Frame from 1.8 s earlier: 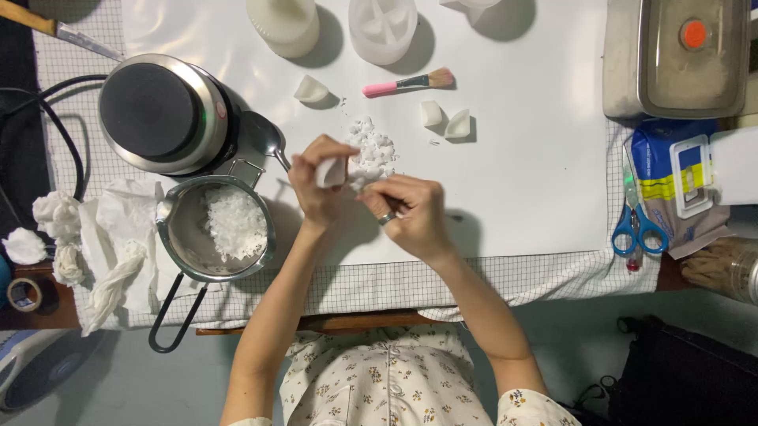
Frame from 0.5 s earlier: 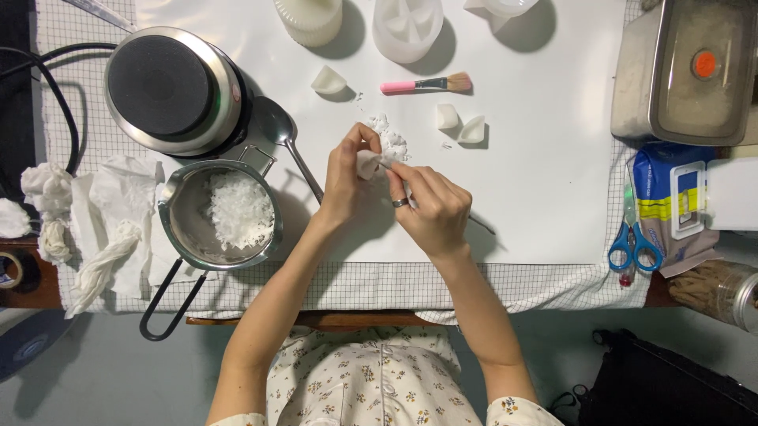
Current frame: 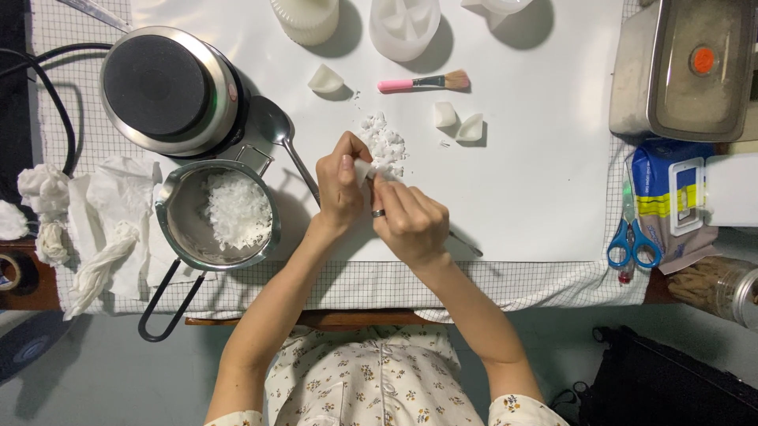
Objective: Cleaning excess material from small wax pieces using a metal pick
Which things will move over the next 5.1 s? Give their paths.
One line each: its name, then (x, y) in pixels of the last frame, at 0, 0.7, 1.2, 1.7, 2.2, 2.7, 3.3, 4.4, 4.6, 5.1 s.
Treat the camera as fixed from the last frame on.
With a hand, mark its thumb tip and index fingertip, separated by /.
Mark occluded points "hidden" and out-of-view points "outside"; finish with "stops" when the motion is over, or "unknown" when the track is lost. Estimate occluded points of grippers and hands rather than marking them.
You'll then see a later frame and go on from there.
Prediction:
small hollow white wax piece: (362, 170) (344, 167) (357, 155) (363, 169) (364, 171) (366, 174) (365, 164) stops
double-ended metal pick: (426, 217) (413, 215) (443, 189) (438, 190) (423, 201) (412, 213) (407, 214) (402, 227) stops
left hand: (349, 161)/(371, 162) (317, 143)/(355, 149) (346, 139)/(379, 144) (378, 159)/(385, 161) (381, 148)/(375, 179) (364, 143)/(361, 184) (360, 141)/(357, 181) (357, 148)/(360, 179) stops
right hand: (380, 183)/(377, 187) (370, 191)/(373, 196) (381, 177)/(406, 191) (387, 170)/(386, 172) (389, 177)/(383, 177) (376, 189)/(374, 191) (380, 183)/(377, 183) (377, 186)/(372, 203) (374, 186)/(378, 212) (377, 181)/(379, 204)

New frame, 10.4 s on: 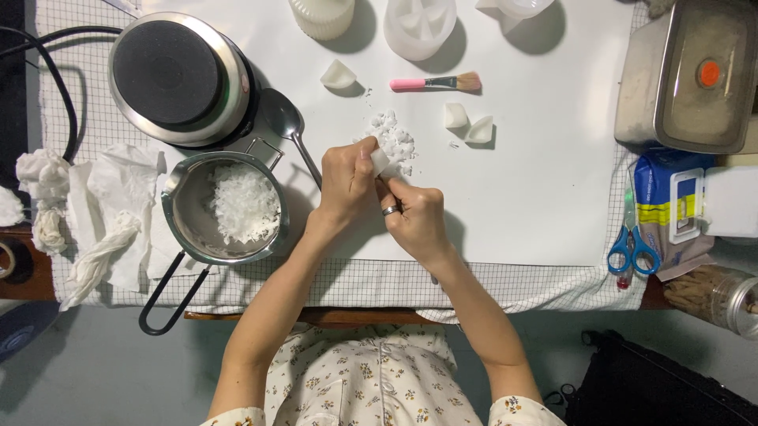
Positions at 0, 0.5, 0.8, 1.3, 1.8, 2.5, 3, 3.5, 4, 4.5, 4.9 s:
small hollow white wax piece: (380, 162) (380, 163) (376, 165) (383, 166) (370, 137) (373, 136) (368, 136) (370, 139) (372, 165) (375, 172) (382, 150)
double-ended metal pick: (409, 228) (407, 231) (409, 234) (417, 235) (423, 227) (431, 224) (430, 221) (431, 224) (432, 223) (440, 215) (481, 194)
left hand: (367, 152)/(372, 169) (364, 151)/(374, 171) (360, 149)/(376, 175) (367, 147)/(392, 171) (352, 116)/(392, 127) (358, 122)/(392, 110) (369, 131)/(391, 128) (357, 128)/(383, 106) (411, 171)/(412, 159) (400, 164)/(386, 166) (399, 160)/(392, 111)
right hand: (384, 186)/(389, 210) (380, 187)/(387, 214) (375, 187)/(382, 220) (381, 187)/(389, 218) (394, 181)/(385, 200) (406, 171)/(391, 169) (407, 171)/(389, 155) (403, 170)/(389, 185) (406, 173)/(395, 205) (449, 161)/(419, 171) (574, 216)/(530, 204)

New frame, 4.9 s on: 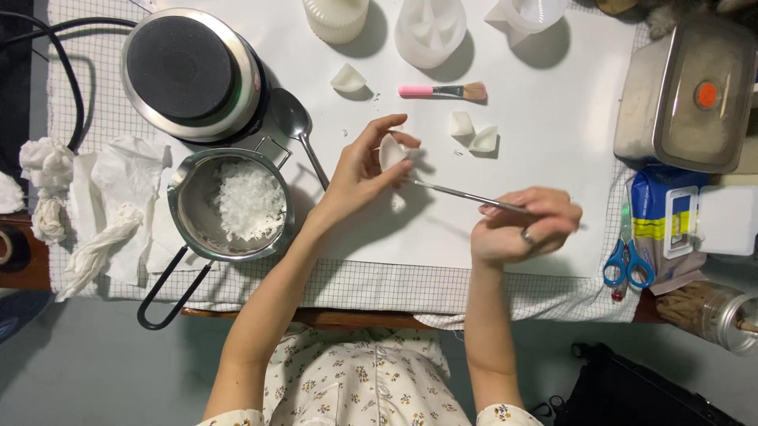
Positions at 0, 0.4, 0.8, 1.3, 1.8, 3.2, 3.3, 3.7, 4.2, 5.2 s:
small hollow white wax piece: (392, 154) (389, 163) (392, 163) (399, 169) (391, 169) (390, 168) (390, 168) (392, 170) (393, 170) (388, 165)
double-ended metal pick: (488, 201) (442, 209) (460, 214) (478, 214) (460, 218) (460, 225) (458, 226) (458, 224) (459, 226) (506, 213)
left hand: (408, 164)/(403, 116) (418, 175)/(404, 154) (417, 191)/(402, 151) (425, 192)/(417, 148) (419, 180)/(406, 157) (421, 189)/(399, 160) (419, 190)/(397, 160) (419, 188)/(399, 162) (423, 187)/(406, 166) (425, 183)/(417, 154)
right hand: (579, 225)/(535, 213) (428, 217)/(432, 207) (417, 207)/(421, 192) (432, 204)/(433, 192) (420, 204)/(423, 197) (421, 209)/(423, 199) (420, 209)/(422, 200) (420, 210)/(421, 198) (418, 211)/(420, 197) (486, 209)/(473, 198)

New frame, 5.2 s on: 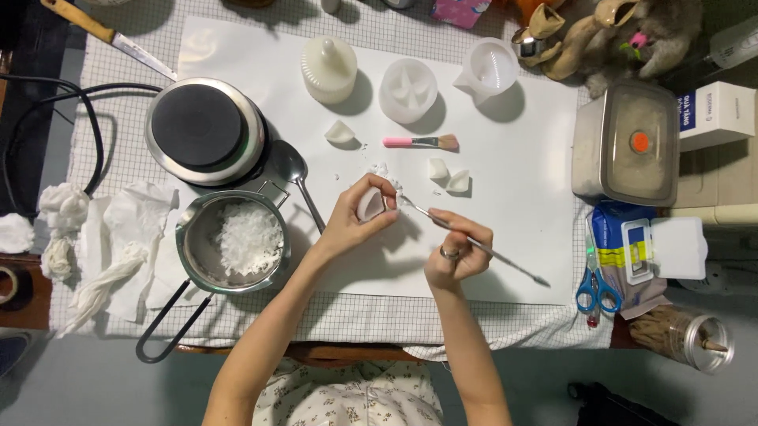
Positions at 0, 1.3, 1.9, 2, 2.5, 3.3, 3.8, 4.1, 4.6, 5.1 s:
small hollow white wax piece: (372, 204) (367, 203) (365, 213) (368, 215) (369, 218) (364, 217) (365, 217) (372, 218) stops
double-ended metal pick: (474, 241) (415, 241) (413, 264) (417, 266) (417, 273) (408, 283) (396, 285) (417, 276) (411, 283) (439, 249)
left hand: (404, 218)/(397, 194) (363, 176)/(382, 192) (364, 185)/(383, 212) (365, 187)/(386, 213) (367, 192)/(385, 220) (363, 190)/(381, 222) (363, 189)/(380, 222) (369, 186)/(387, 218) (370, 192)/(386, 222) (373, 195)/(386, 224)
right hand: (456, 238)/(447, 230) (391, 235)/(398, 227) (387, 254)/(379, 245) (389, 251)/(385, 242) (392, 261)/(387, 248) (380, 266)/(377, 257) (373, 273)/(369, 263) (392, 262)/(385, 247) (383, 266)/(381, 251) (408, 246)/(395, 243)

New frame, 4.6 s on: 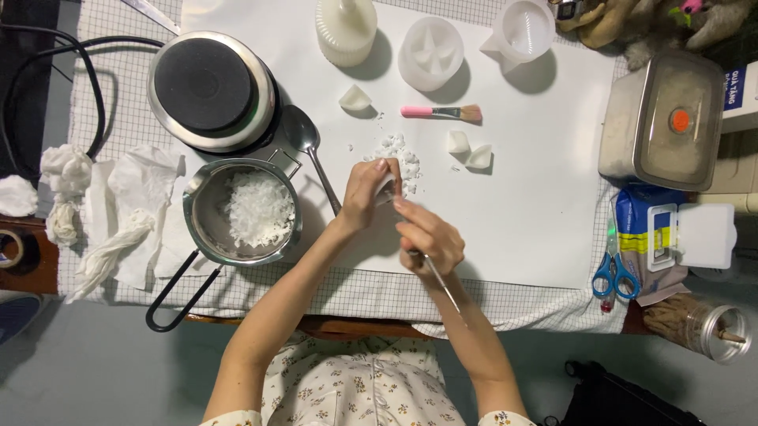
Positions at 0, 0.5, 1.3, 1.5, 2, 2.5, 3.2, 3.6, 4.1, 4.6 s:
double-ended metal pick: (428, 260) (459, 226) (440, 237) (460, 209) (458, 224) (458, 195) (494, 205) (489, 205) (495, 210) (498, 210)
left hand: (386, 164)/(402, 196) (390, 167)/(402, 198) (377, 160)/(396, 192) (383, 167)/(398, 199) (381, 166)/(398, 196) (391, 165)/(403, 202) (420, 182)/(418, 163) (413, 178)/(422, 171) (408, 175)/(417, 158) (410, 171)/(416, 160)
right hand: (400, 243)/(397, 227) (427, 222)/(412, 218) (409, 228)/(397, 224) (441, 207)/(417, 214) (420, 214)/(408, 216) (448, 198)/(424, 207) (477, 195)/(459, 194) (468, 196)/(454, 193) (478, 200)/(464, 196) (480, 200)/(466, 197)

